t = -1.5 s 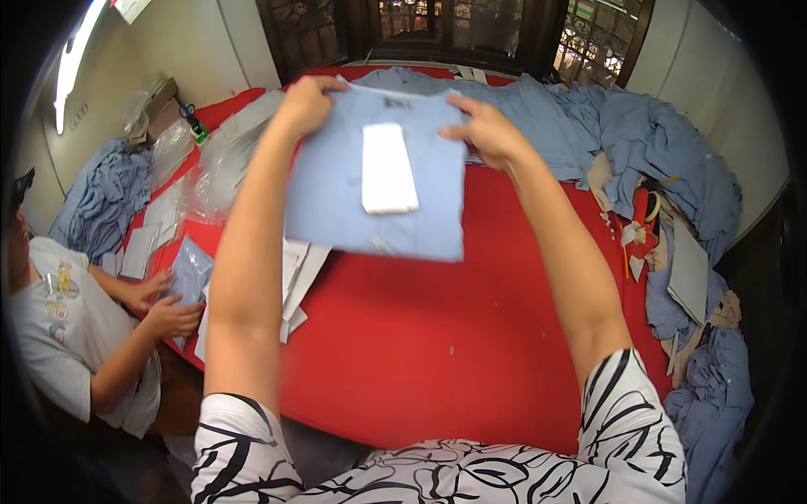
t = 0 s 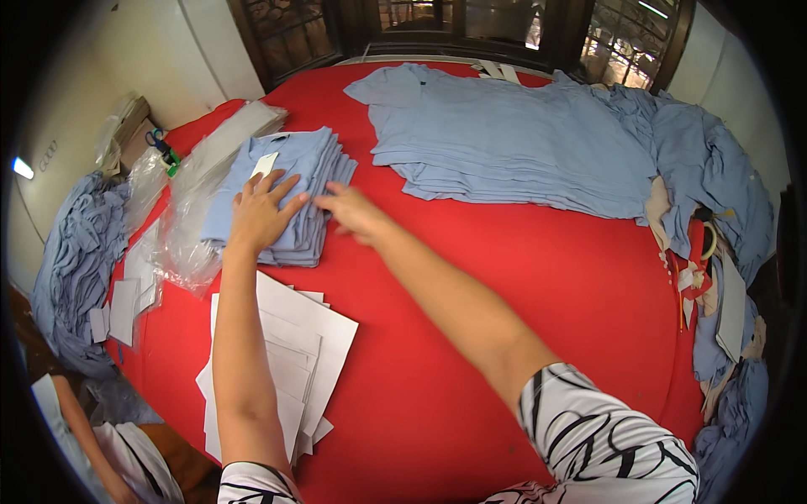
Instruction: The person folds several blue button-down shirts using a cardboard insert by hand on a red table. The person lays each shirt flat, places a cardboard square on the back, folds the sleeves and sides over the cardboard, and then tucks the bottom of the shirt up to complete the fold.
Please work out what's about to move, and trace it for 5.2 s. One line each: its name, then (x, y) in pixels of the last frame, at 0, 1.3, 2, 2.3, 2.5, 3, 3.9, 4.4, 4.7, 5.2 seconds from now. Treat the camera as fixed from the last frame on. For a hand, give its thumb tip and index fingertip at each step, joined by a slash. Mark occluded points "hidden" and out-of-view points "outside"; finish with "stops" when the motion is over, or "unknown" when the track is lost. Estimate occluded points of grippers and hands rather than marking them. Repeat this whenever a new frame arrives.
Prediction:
folded blue shirt with tag: (267, 186) (292, 344) stops
blue button-down shirt: (504, 120) (503, 425) (554, 484) (556, 455) (548, 493) hidden (529, 403) (536, 413) (532, 416) (528, 404)
left hand: (307, 196)/(296, 178) (452, 424)/(458, 398) (467, 476)/(444, 461) (553, 365)/(544, 340) (444, 418)/(438, 397) unknown
right hand: (326, 190)/(327, 182) (508, 417)/(518, 396) (664, 440)/(667, 429) (615, 434)/(633, 418) (644, 494)/(655, 486) unknown

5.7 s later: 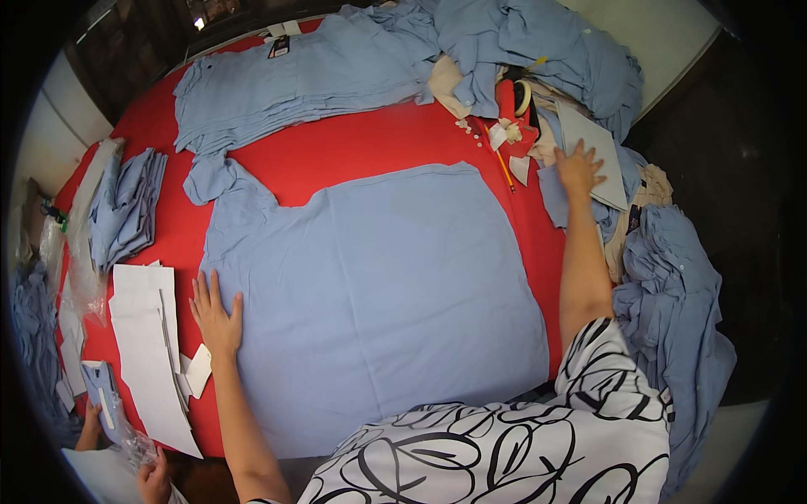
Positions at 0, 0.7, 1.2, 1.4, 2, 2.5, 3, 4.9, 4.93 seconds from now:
blue button-down shirt: (366, 302) (366, 302) (366, 302) (366, 302) (384, 308) (360, 326) (377, 327) (355, 359) (357, 358)
cardboard square insert: (593, 154) (236, 315) (253, 348) (254, 349) (261, 360) stops
left hand: (231, 298)/(208, 274) (231, 390)/(211, 380) (225, 393)/(209, 382) (219, 391)/(207, 380) (280, 339)/(244, 317) (258, 345)/(232, 325) (251, 351)/(251, 347) (274, 371)/(248, 348) (274, 371)/(249, 349)
right hand: (552, 152)/(575, 145) (362, 258)/(345, 238) (286, 277)/(270, 268) (286, 275)/(270, 267) (271, 218)/(267, 198) (236, 323)/(226, 297) (447, 206)/(430, 191) (368, 450)/(381, 436) (360, 448)/(373, 435)

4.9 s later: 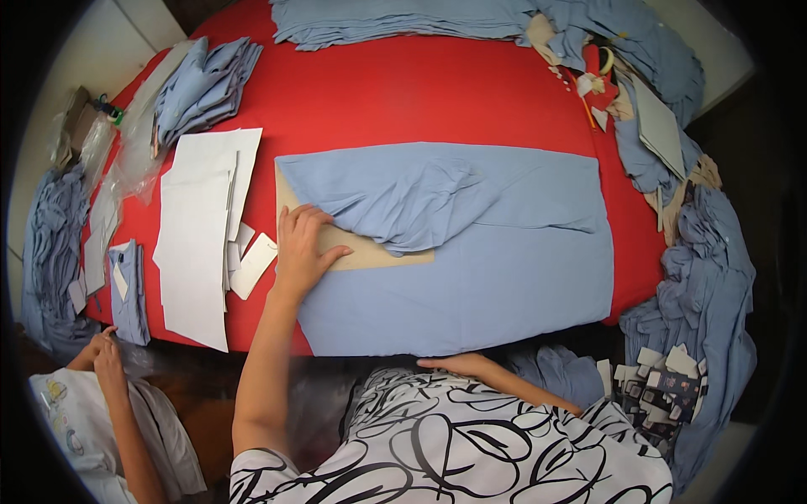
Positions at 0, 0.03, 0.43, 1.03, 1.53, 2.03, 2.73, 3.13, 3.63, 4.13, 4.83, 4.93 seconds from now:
blue button-down shirt: (444, 246) (446, 246) (437, 237) (449, 212) (463, 204) (456, 205) (421, 197) (429, 193) (447, 204) (455, 213) (412, 205) (407, 200)
left hand: (349, 250)/(330, 215) (349, 250)/(331, 217) (328, 232)/(320, 209) (349, 201)/(336, 189) (303, 184)/(297, 185) (310, 186)/(302, 184) (323, 204)/(313, 184) (310, 204)/(309, 191) (302, 210)/(310, 186) (461, 217)/(458, 184) (476, 210)/(477, 190) (502, 203)/(492, 190)
right hand: (421, 365)/(430, 359) (413, 362)/(422, 356) (404, 240)/(374, 268) (581, 297)/(594, 278) (608, 187)/(611, 186) (567, 204)/(584, 186) (381, 75)/(367, 73) (503, 205)/(490, 199) (577, 209)/(582, 195) (603, 207)/(608, 208) (529, 205)/(535, 205) (517, 197)/(520, 196)

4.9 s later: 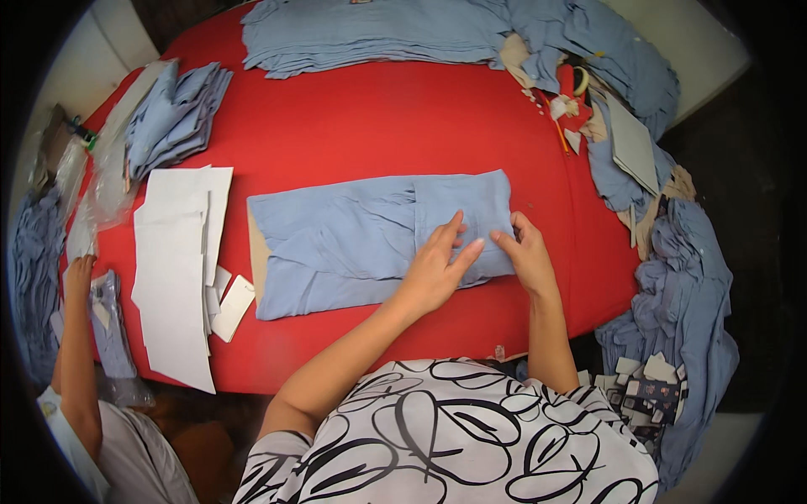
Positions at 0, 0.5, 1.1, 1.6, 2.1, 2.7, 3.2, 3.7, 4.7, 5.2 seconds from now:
blue button-down shirt: (381, 242) (317, 250) (424, 250) (441, 241) (438, 240) (442, 250) (441, 253) (421, 309) (361, 232) (258, 105)
cardboard square insert: (257, 255) (243, 231) (401, 318) (435, 311) (435, 311) (437, 321) (441, 328) (429, 271) (355, 153) (257, 54)
left hand: (477, 244)/(466, 229) (266, 251)/(245, 242) (400, 296)/(398, 312) (385, 314)/(370, 298) (386, 296)/(376, 294) (394, 300)/(374, 303) (396, 317)/(378, 286) (335, 242)/(335, 189) (310, 150)/(310, 146) (224, 62)/(224, 63)
right hand: (491, 234)/(494, 232) (417, 262)/(410, 245) (413, 209)/(417, 172) (431, 256)/(430, 222) (480, 294)/(488, 285) (474, 299)/(493, 292) (489, 304)/(501, 289) (548, 228)/(543, 219) (422, 194)/(414, 154) (296, 79)/(291, 53)

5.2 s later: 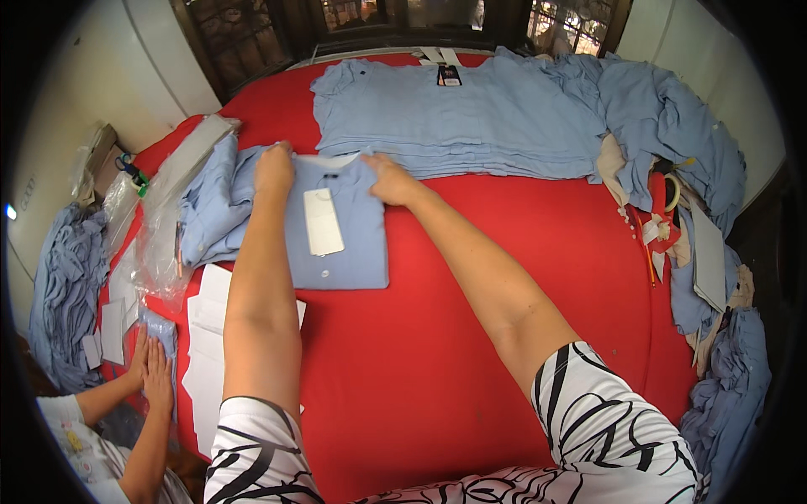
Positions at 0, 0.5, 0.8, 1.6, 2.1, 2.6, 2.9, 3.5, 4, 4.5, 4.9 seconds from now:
blue button-down shirt: (330, 223) (317, 242) stops
blue button-down shirt: (456, 103) (448, 102) (485, 145) (525, 410) (469, 461) (479, 481) (521, 481) (486, 469) (476, 429) (470, 444) (540, 411)
left hand: (287, 151)/(287, 151) (385, 202)/(362, 171) (368, 192)/(343, 164) (365, 413)/(376, 401) (368, 485)/(345, 469) (367, 485)/(368, 481) (340, 485)/(352, 480) (379, 503)/(390, 493) (554, 393)/(543, 368) (449, 277)/(454, 260) (194, 208)/(198, 189)
right hand: (372, 187)/(365, 151) (467, 136)/(474, 136) (546, 227)/(551, 226) (628, 452)/(631, 444) (471, 431)/(464, 416) (569, 461)/(575, 457) (692, 438)/(689, 437) (524, 470)/(521, 460) (546, 444)/(557, 433) outside (735, 410)/(738, 388)

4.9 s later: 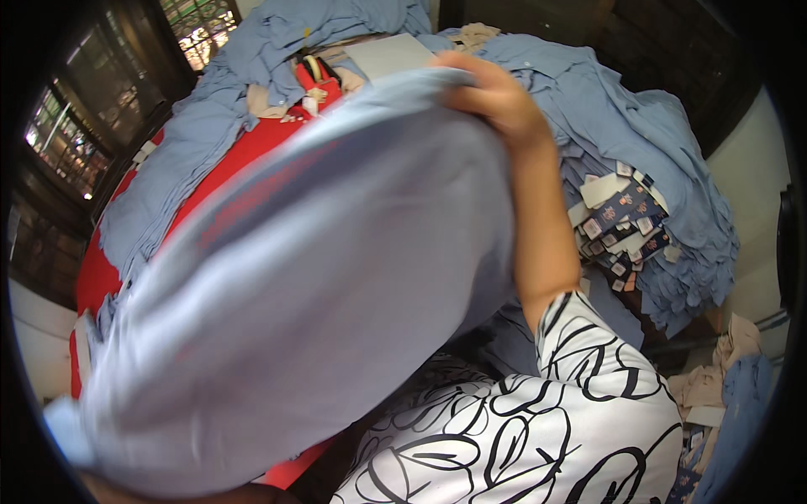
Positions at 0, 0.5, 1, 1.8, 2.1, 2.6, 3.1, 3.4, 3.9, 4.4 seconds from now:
blue button-down shirt: (303, 290) (270, 267) (273, 289) (308, 301) (305, 294) (284, 295) stops
cardboard square insert: (391, 55) (391, 55) (391, 55) (391, 55) (391, 55) (391, 55) (408, 56) (412, 49) (173, 288) (243, 366)
left hand: (71, 337)/(73, 335) (226, 373)/(198, 363) (287, 453)/(281, 456) (292, 438)/(263, 438) (226, 369)/(207, 363) (191, 335)/(180, 327) (250, 307)/(242, 270) (298, 402)/(276, 375) (251, 410)/(227, 412) (247, 461)/(232, 471)
right hand: (440, 95)/(424, 83) (369, 226)/(371, 200) (450, 242)/(450, 231) (432, 218)/(423, 195) (358, 145)/(352, 140) (317, 113)/(320, 94) (387, 75)/(402, 58) (414, 54)/(412, 45) (228, 205)/(201, 202) (228, 304)/(213, 313)

